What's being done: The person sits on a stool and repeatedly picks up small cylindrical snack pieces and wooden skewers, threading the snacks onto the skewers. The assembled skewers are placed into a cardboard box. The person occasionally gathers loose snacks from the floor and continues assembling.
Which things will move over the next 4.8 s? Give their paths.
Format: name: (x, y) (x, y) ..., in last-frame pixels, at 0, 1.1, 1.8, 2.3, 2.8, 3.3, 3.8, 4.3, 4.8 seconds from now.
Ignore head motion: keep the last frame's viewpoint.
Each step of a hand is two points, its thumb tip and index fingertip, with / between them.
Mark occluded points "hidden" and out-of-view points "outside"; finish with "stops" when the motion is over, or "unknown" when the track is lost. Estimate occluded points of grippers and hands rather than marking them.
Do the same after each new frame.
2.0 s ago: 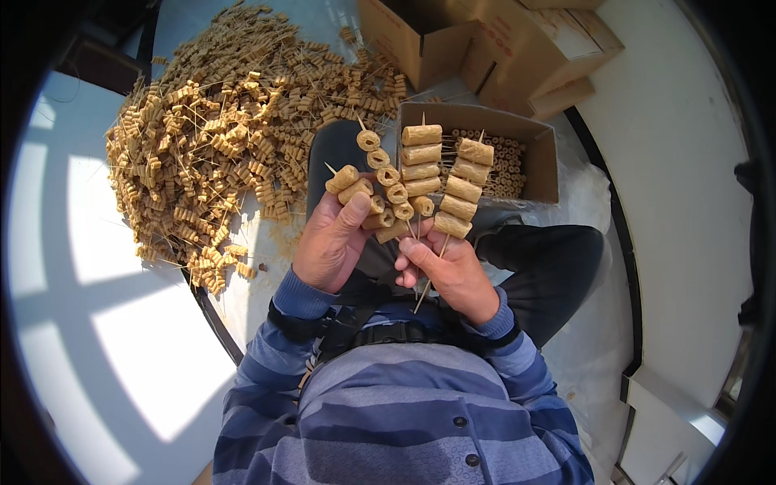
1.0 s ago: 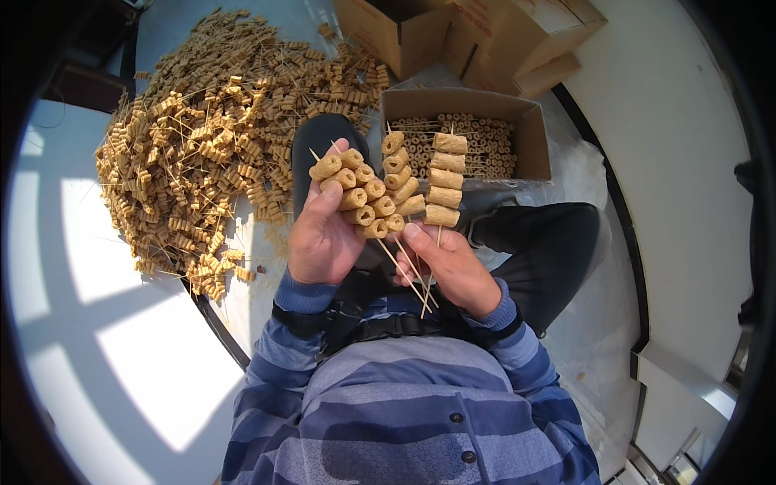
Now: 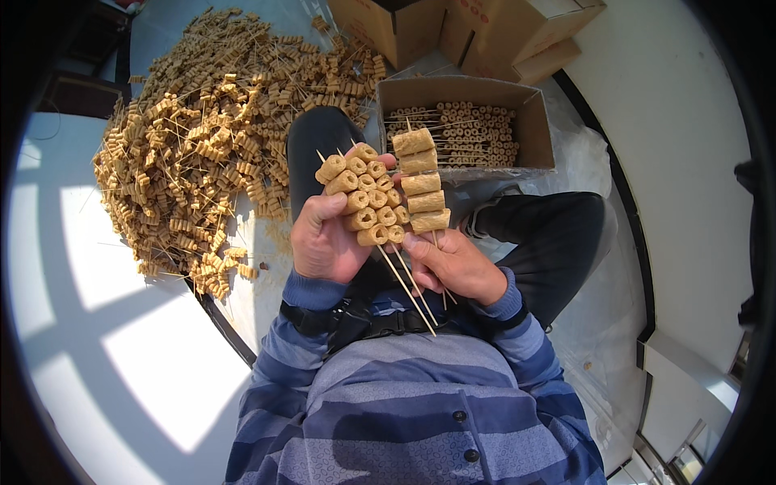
bunch of snack skewers: (382, 194) (383, 193) (383, 172) (471, 105) (453, 94) (429, 110) (413, 116) (407, 123) (400, 121)
left hand: (337, 195)/(368, 148) (348, 192)/(396, 153) (372, 195)/(390, 144) (395, 138)/(398, 95) (414, 153)/(413, 128) (406, 165)/(405, 151) (410, 164)/(410, 149) stops
right hand: (407, 236)/(397, 262) (404, 233)/(414, 245) (383, 218)/(408, 147) (459, 135)/(488, 96) (462, 113)/(467, 76) (442, 118)/(438, 90) (428, 119)/(421, 99) (424, 132)/(418, 106) (422, 126)/(408, 107)

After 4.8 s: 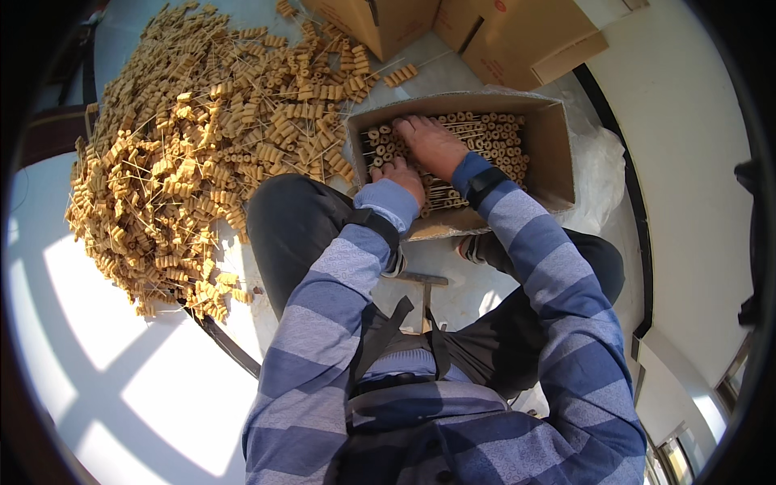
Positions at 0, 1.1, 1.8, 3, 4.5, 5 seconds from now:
bunch of snack skewers: hidden hidden hidden hidden (276, 204) (291, 199)
skewer of snack rolls: hidden hidden hidden hidden (239, 264) (298, 229)
left hand: (409, 194)/(403, 175) (401, 173)/(392, 138) (274, 311)/(272, 303) (300, 217)/(307, 227) (273, 297)/(287, 286) (308, 248)/(302, 254)
right hand: (416, 148)/(397, 125) (442, 132)/(435, 120) (435, 143)/(432, 131) (474, 226)/(471, 216) (292, 261)/(288, 269) (304, 259)/(298, 282)

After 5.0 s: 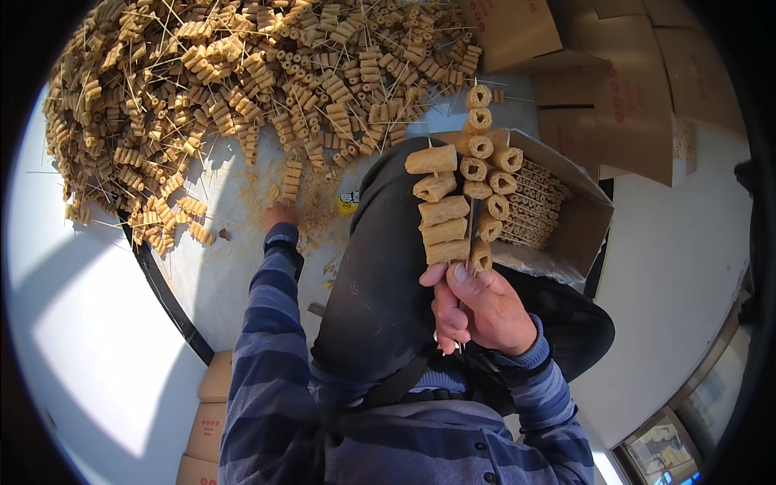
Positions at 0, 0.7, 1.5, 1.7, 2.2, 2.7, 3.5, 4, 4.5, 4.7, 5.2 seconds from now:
bunch of snack skewers: (470, 188) (471, 192) (477, 193) (555, 163) (441, 295) (530, 286) (564, 295) (559, 307) (551, 298) stops
skewer of snack rolls: (292, 179) (247, 162) (246, 143) (239, 184) (471, 244) (487, 173) (548, 253) (519, 282) (512, 279) (514, 288) (507, 286)
left hand: (295, 205)/(284, 208) (256, 182)/(253, 187) (249, 176)/(239, 175) (218, 219)/(216, 199) (293, 293)/(385, 269) (505, 294)/(486, 248) (543, 310)/(549, 289) (564, 299)/(575, 263) (551, 284)/(565, 263) (548, 291)/(564, 271) (545, 291)/(558, 266)
right hand: (462, 262)/(425, 282) (457, 265)/(427, 281) (465, 268)/(436, 283) (526, 245)/(488, 242) (486, 326)/(463, 324) (516, 333)/(490, 339) (534, 326)/(510, 327) (528, 344)/(506, 349) (528, 337)/(499, 326) (528, 334)/(501, 321) (544, 336)/(518, 319)

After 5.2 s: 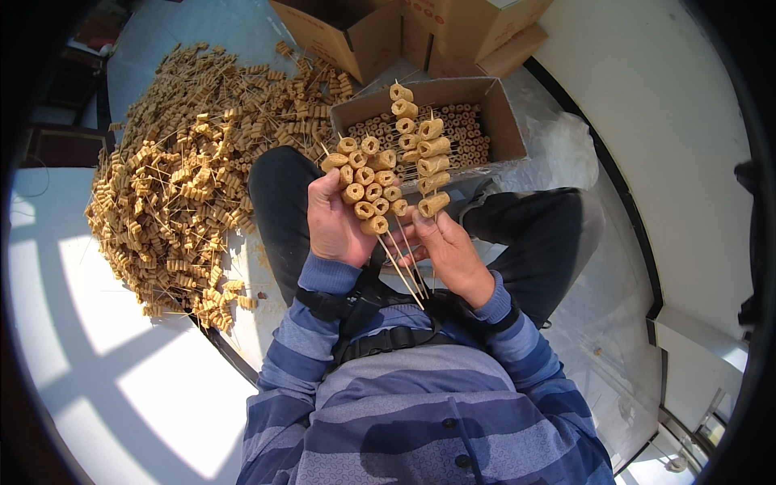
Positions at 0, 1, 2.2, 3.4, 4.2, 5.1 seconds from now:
bunch of snack skewers: (386, 173) (366, 192) (364, 188) (365, 181) (420, 158) (475, 137)
skewer of snack rolls: (354, 194) (338, 207) (352, 208) (346, 200) hidden hidden
left hand: (329, 170)/(366, 151) (316, 182)/(362, 151) (329, 182)/(366, 157) (330, 169)/(380, 144) (418, 158)/(430, 142) (471, 166)/(478, 123)
right hand: (417, 211)/(398, 216) (410, 248)/(384, 270) (397, 177)/(390, 176) (409, 210)/(414, 214) (420, 205)/(452, 147) (442, 209)/(469, 158)

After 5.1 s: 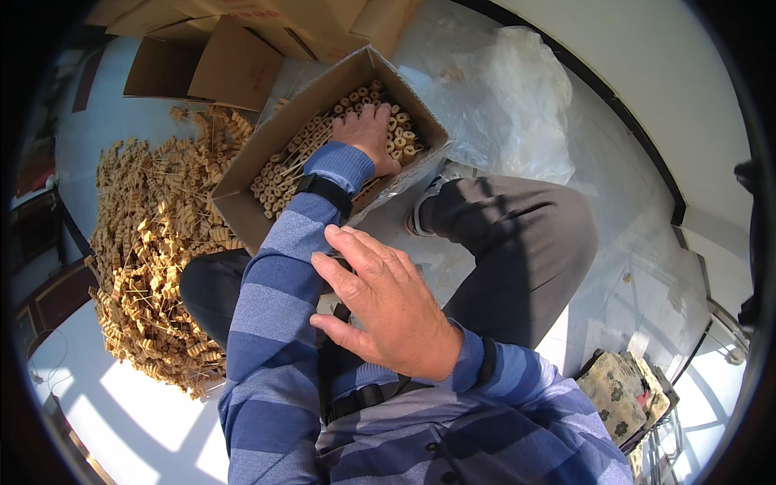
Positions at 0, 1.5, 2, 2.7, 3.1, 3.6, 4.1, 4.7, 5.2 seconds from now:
bunch of snack skewers: (386, 125) (394, 142) hidden hidden hidden hidden hidden hidden hidden
skewer of snack rolls: hidden hidden (266, 352) (266, 352) (266, 352) (268, 347) (249, 303) (200, 378) (226, 360)
left hand: (393, 167)/(382, 106) (378, 140)/(379, 121) (345, 147)/(325, 113) (288, 362)/(290, 359) (274, 337)/(280, 356) (279, 327)/(275, 339) (278, 298)/(273, 294) (225, 367)/(218, 343) (217, 366)/(213, 338)
right hand: (323, 320)/(319, 254) (334, 312)/(323, 273) (347, 279)/(342, 257) (335, 290)/(328, 276) (361, 285)/(354, 273) (363, 276)/(358, 266) (352, 282)/(348, 273) (228, 375)/(223, 365) (245, 326)/(222, 322)

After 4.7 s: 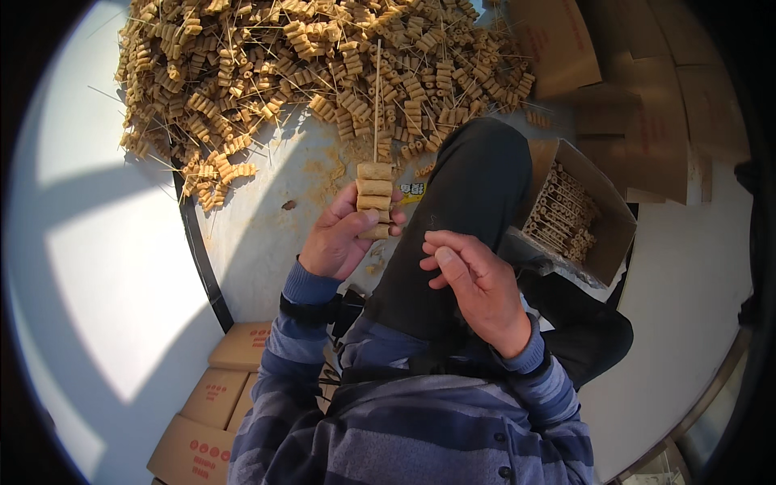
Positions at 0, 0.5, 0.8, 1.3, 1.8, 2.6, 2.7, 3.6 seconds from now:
skewer of snack rolls: (375, 200) (458, 240) (554, 209) (562, 222) (556, 222) (566, 210) (572, 208) (610, 211)
small bunch of snack skewers: hidden hidden hidden hidden (324, 105) (309, 108) (307, 101) (511, 199)
left hand: (375, 216)/(388, 180) (393, 212)/(413, 177) (333, 123)/(337, 102) (321, 101)/(327, 95) (298, 108)/(299, 107) (289, 128)/(280, 129) (294, 130)/(286, 133) (520, 274)/(511, 280)
right hand: (443, 256)/(433, 234) (544, 260)/(532, 229) (558, 271)/(559, 243) (554, 271)/(553, 251) (550, 272)/(547, 252) (553, 263)/(545, 256) (555, 263)/(544, 256) (534, 269)/(506, 253)

